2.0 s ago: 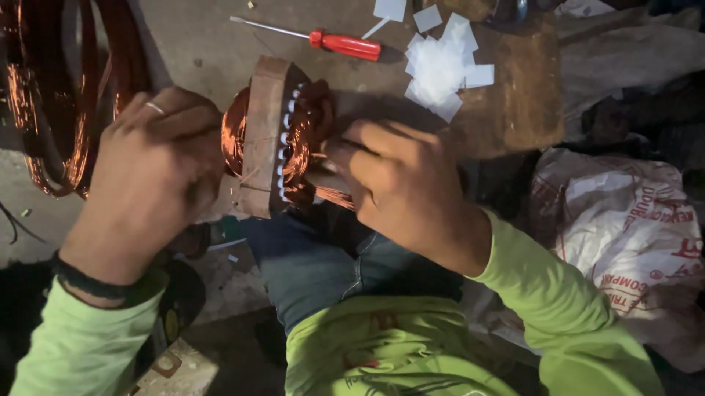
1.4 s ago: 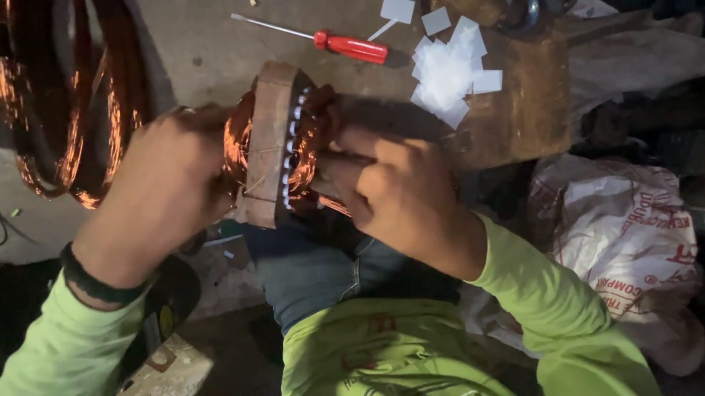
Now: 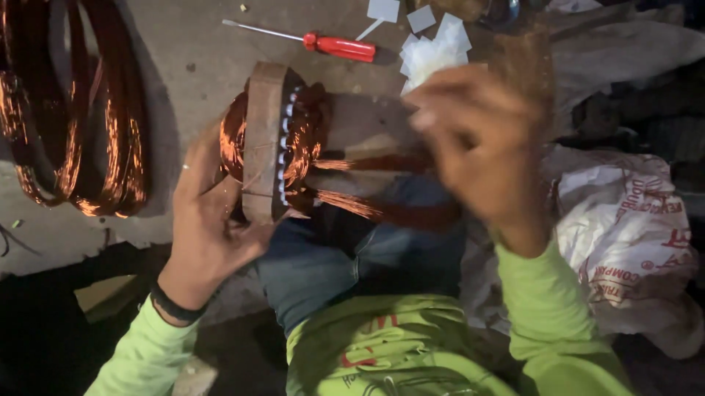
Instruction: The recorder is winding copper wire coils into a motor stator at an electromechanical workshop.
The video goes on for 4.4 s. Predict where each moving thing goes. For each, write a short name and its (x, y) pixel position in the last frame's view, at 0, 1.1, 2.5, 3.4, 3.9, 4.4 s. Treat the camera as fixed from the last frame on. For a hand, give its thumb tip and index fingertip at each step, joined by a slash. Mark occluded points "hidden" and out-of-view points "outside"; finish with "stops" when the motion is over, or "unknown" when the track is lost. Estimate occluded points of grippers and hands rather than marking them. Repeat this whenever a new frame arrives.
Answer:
motor stator with copper windings: (268, 141) (262, 151) (276, 149) (276, 147) (268, 147) (280, 114)
loose copper wire coil loop: (386, 196) (386, 196) (386, 196) (386, 196) (386, 196) (327, 198)
left hand: (279, 211)/(267, 167) (277, 191)/(263, 133) (290, 209)/(271, 151) (286, 204)/(275, 147) (272, 193)/(234, 122) (294, 123)/(185, 36)
right hand: (430, 118)/(417, 103) (518, 145)/(506, 144) (317, 175)/(316, 155) (339, 147)/(358, 110) (336, 166)/(335, 146) (346, 190)/(295, 165)

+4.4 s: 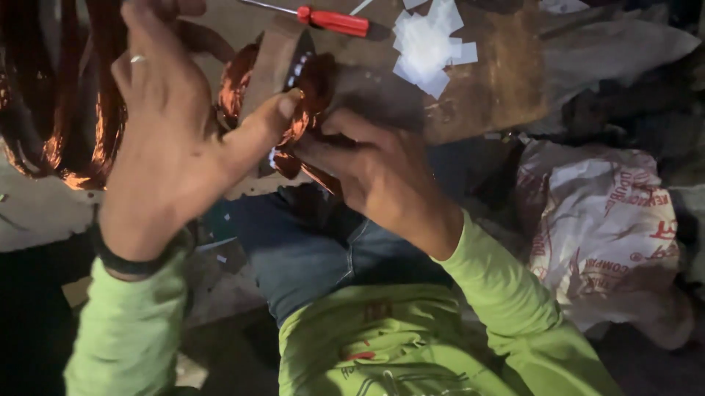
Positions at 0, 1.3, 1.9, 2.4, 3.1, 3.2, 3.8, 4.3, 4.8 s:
motor stator with copper windings: (273, 88) (236, 122) (258, 139) (258, 139) (258, 139) (258, 139) (266, 147) (267, 150) (277, 140)
loose copper wire coil loop: (322, 176) (374, 155) (389, 186) (331, 168) (312, 168) (309, 168) (279, 167) hidden hidden
left hand: (287, 94)/outside (218, 159)/(152, 104) (381, 287)/(384, 270) (380, 219)/(380, 198) (327, 198)/(351, 157) (328, 203)/(356, 166) (246, 225)/(138, 125) (222, 173)/(242, 174) (269, 171)/(289, 156)
right hand: (341, 170)/(288, 142) (477, 183)/(462, 203) (433, 248)/(425, 223) (401, 212)/(441, 199) (317, 201)/(278, 144) (318, 199)/(277, 141) (326, 173)/(285, 91) (322, 129)/(278, 70) (335, 137)/(312, 118)

